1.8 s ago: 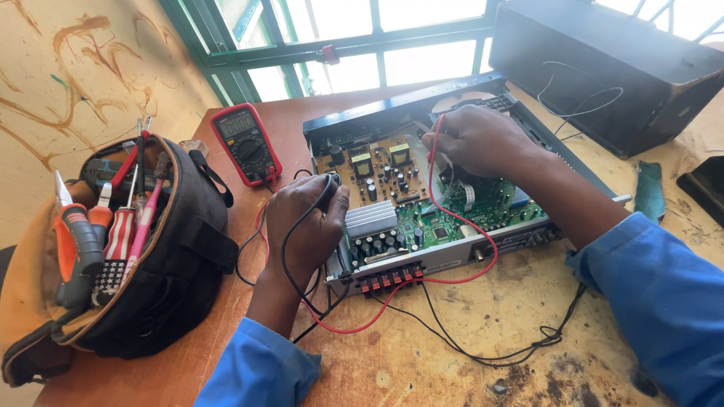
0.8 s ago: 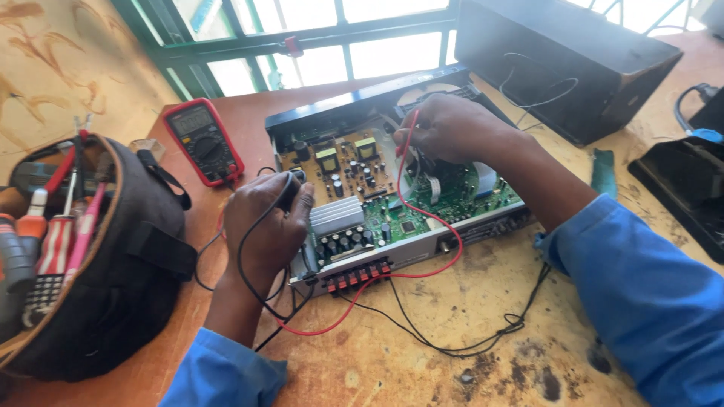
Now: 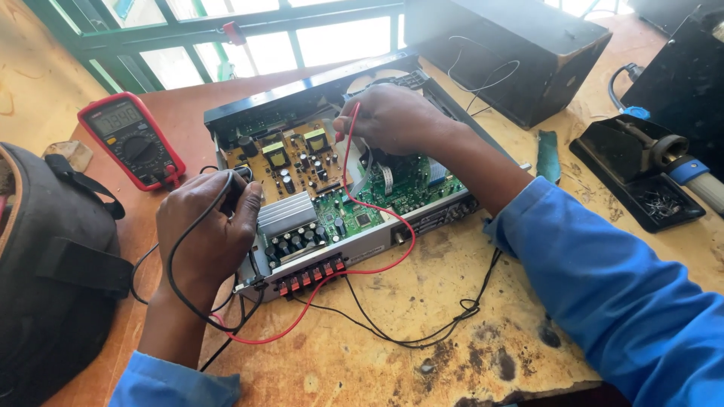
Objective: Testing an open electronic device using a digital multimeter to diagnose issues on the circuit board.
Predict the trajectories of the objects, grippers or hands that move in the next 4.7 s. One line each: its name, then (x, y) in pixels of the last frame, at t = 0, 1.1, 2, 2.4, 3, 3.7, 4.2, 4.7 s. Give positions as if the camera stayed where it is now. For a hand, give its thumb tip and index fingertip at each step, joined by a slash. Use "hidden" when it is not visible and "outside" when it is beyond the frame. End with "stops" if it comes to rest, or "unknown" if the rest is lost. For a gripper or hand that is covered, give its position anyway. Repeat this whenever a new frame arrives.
red multimeter test probe: (344, 128) (480, 149) (477, 156) (481, 151) (474, 158) (403, 111) (356, 126) (353, 126)
black multimeter test probe: (232, 189) (222, 200) (223, 205) (224, 205) (235, 201) (238, 185) (250, 186) (247, 188)
left hand: (252, 185)/(245, 205) (240, 175)/(228, 199) (233, 176)/(222, 198) (237, 179)/(228, 206) (249, 178)/(241, 207) (252, 179)/(235, 209) (261, 184)/(257, 206) (261, 185)/(258, 205)
right hand: (335, 119)/(337, 130) (470, 154)/(466, 173) (479, 213)/(478, 182) (476, 210)/(482, 186) (469, 214)/(480, 189) (417, 93)/(387, 125) (335, 96)/(351, 122) (341, 108)/(349, 127)

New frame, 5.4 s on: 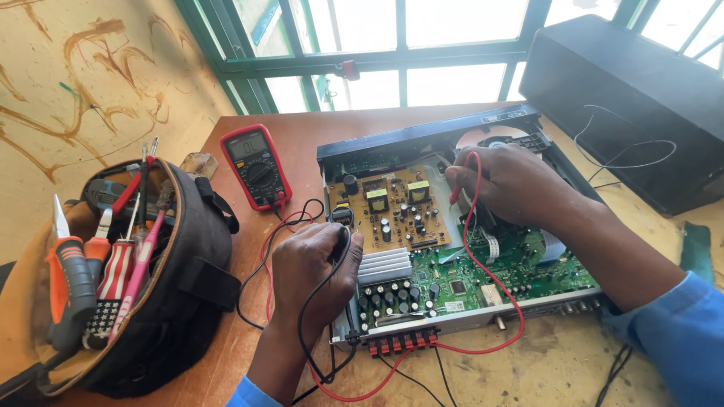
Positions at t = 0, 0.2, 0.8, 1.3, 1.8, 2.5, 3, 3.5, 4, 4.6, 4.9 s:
right hand: (448, 167)/(451, 189) (450, 169)/(451, 191) (453, 174)/(462, 205) (449, 171)/(455, 193) (450, 171)/(452, 195) (450, 172)/(453, 200) (447, 170)/(452, 195) stops

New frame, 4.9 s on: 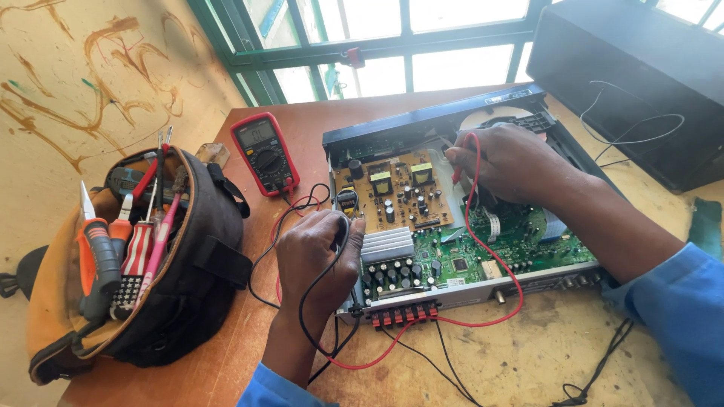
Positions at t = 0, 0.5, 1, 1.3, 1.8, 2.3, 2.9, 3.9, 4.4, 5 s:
red multimeter test probe: (459, 165) (458, 167) (459, 166) (459, 166) (457, 169) (458, 169) (452, 126) (270, 102) (268, 107) outside
black multimeter test probe: (342, 227) (343, 227) (345, 228) (346, 227) (348, 227) (351, 224) (291, 229) (265, 181) (266, 182) (249, 180)
left hand: (360, 219)/(348, 247) (361, 221)/(347, 247) (367, 223)/(351, 247) (366, 222)/(352, 247) (366, 222)/(351, 246) (371, 225)/(353, 241) (305, 207)/(317, 215) (267, 170)/(264, 169) (266, 172)/(272, 174) (250, 175)/(255, 159)
right hand: (448, 149)/(454, 171) (447, 151)/(452, 175) (449, 150)/(456, 175) (449, 150)/(455, 175) (448, 148)/(457, 175) (441, 156)/(452, 179) (446, 126)/(437, 129) (243, 125)/(242, 94) (242, 148)/(248, 110) outside

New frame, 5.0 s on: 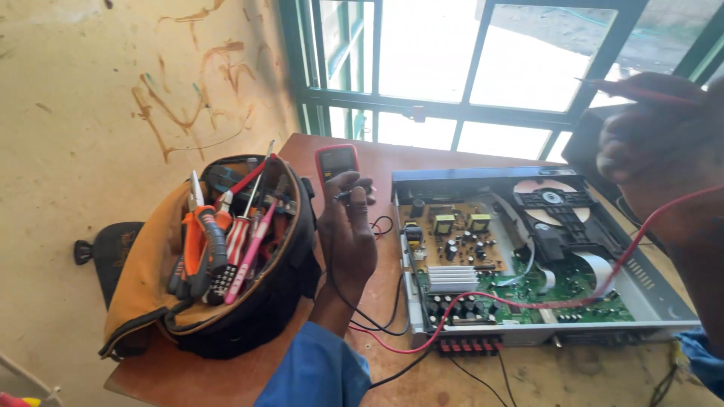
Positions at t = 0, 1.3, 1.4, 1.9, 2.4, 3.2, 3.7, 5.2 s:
red multimeter test probe: (636, 92) (526, 218) (527, 218) (527, 222) (527, 222) (518, 230) (518, 228) (516, 233)
black multimeter test probe: (351, 194) (425, 238) (428, 239) (436, 248) (428, 243) (426, 246) stops
left hand: (355, 191)/(359, 178) (443, 234)/(444, 230) (445, 238)/(444, 231) (450, 245)/(447, 249) (439, 240)/(437, 244) (430, 245)/(430, 246) stops
right hand: (684, 85)/(613, 77) (529, 203)/(523, 212) (531, 198)/(522, 211) (529, 206)/(523, 217) (527, 201)/(517, 217) (520, 218)/(518, 234) (518, 215)/(519, 232) (525, 220)/(516, 234)

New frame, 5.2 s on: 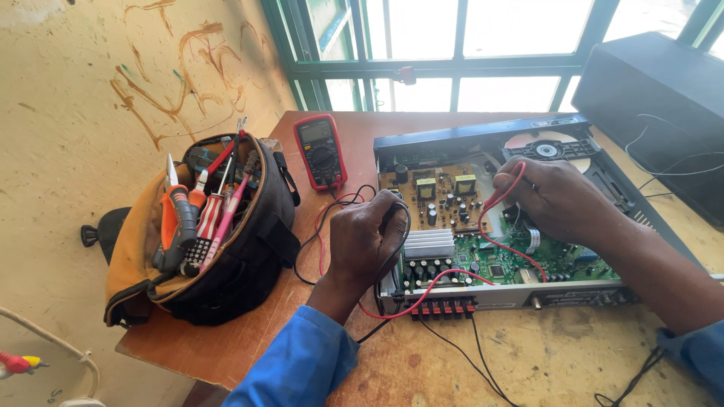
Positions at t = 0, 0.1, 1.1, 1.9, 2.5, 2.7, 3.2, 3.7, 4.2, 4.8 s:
red multimeter test probe: (498, 194) (497, 195) (493, 196) (514, 174) (508, 183) stops
right hand: (505, 178)/(500, 195) (499, 180)/(498, 197) (493, 182)/(496, 202) (519, 157)/(515, 188) (506, 172)/(505, 191) (507, 173)/(502, 192) (507, 173)/(504, 193) (498, 168)/(498, 178) (500, 167)/(498, 179) (505, 173)/(501, 192)

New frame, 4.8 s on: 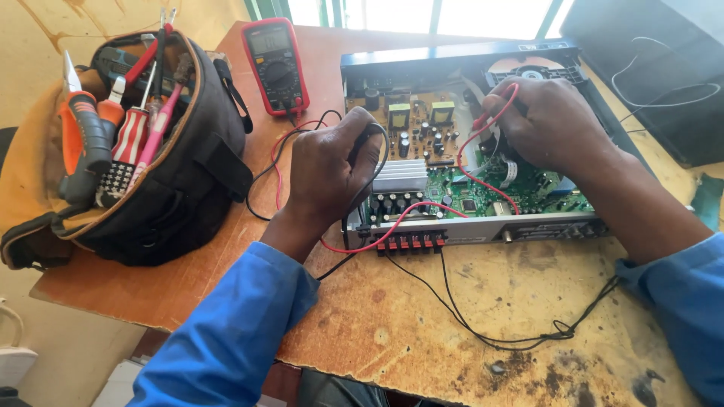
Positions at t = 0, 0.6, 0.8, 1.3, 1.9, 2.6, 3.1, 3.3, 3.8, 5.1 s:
red multimeter test probe: (488, 114) (487, 113) (486, 115) (487, 116) (488, 115) (488, 116) (508, 87) (521, 79) (627, 17) outside
black multimeter test probe: (364, 138) (361, 135) (361, 134) (359, 135) (361, 135) (364, 136) (355, 145) (355, 148) (307, 140) (346, 274)
left hand: (376, 136)/(369, 141) (372, 136)/(368, 145) (371, 137)/(368, 144) (369, 137)/(366, 144) (371, 137)/(366, 141) (372, 143)/(366, 142) (371, 132)/(368, 138) (359, 116)/(358, 123) (313, 97)/(319, 92) (360, 286)/(366, 266)
right hand: (491, 100)/(483, 124) (488, 99)/(514, 127) (494, 93)/(523, 116) (494, 103)/(486, 128) (486, 101)/(482, 125) (488, 100)/(489, 126) (526, 68)/(498, 100) (518, 58)/(498, 85) (593, 11)/(591, 24) outside

